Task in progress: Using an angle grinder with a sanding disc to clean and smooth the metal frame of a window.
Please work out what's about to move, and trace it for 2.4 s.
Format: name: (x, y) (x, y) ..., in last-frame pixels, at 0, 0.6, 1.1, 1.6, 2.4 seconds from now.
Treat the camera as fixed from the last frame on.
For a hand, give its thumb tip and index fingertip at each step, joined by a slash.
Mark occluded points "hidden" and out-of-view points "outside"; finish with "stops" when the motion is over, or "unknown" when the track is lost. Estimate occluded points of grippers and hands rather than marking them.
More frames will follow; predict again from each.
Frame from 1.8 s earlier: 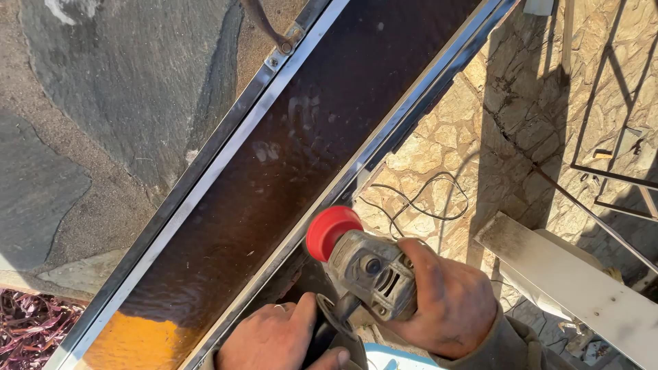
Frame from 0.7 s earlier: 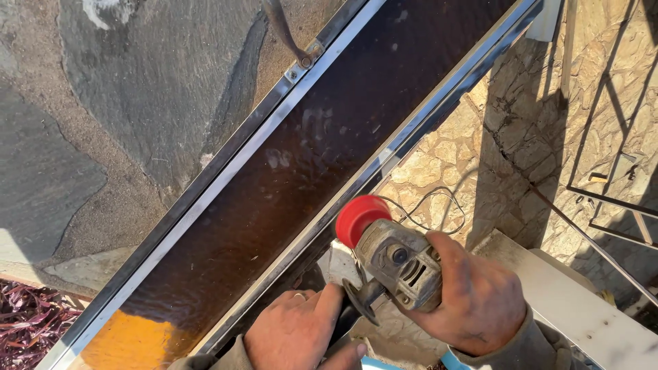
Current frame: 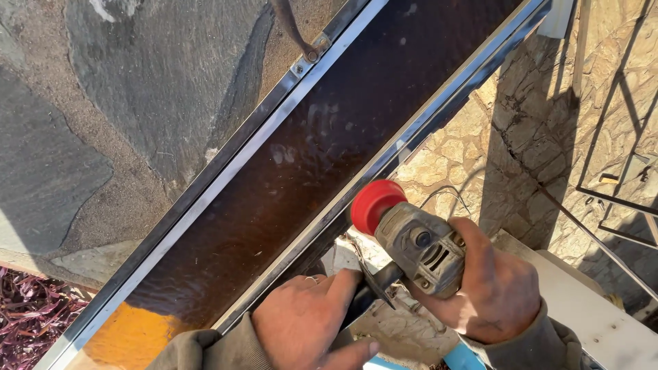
angle grinder with red cup brush: (415, 243) (397, 225) outside outside outside
left hand: (369, 352)/(343, 290) (366, 326)/(338, 293) outside outside outside
right hand: (416, 280)/(454, 214) (402, 260)/(433, 196) outside outside outside

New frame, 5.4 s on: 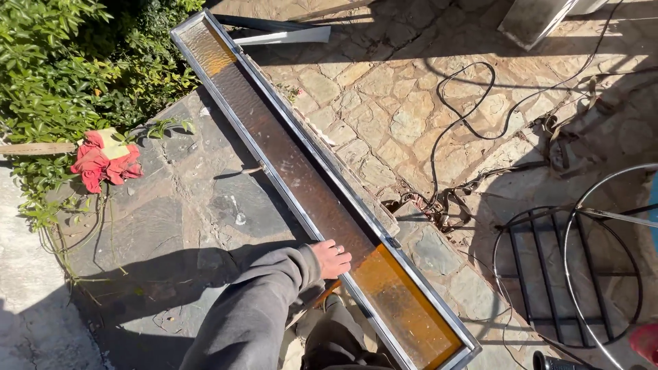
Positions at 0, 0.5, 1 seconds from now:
long metal window frame with amber glass: (303, 177) (287, 178) (286, 161)
left hand: (339, 271)/(341, 266) (334, 289)/(344, 278) (336, 287)/(343, 274)

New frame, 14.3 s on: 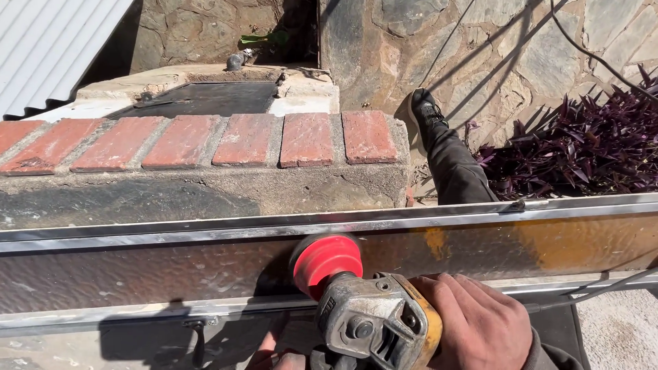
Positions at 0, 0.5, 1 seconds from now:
angle grinder with red cup brush: (368, 319) (400, 306) (407, 309)
right hand: (434, 324)/(447, 276) (445, 325)/(460, 271) (449, 321)/(456, 278)

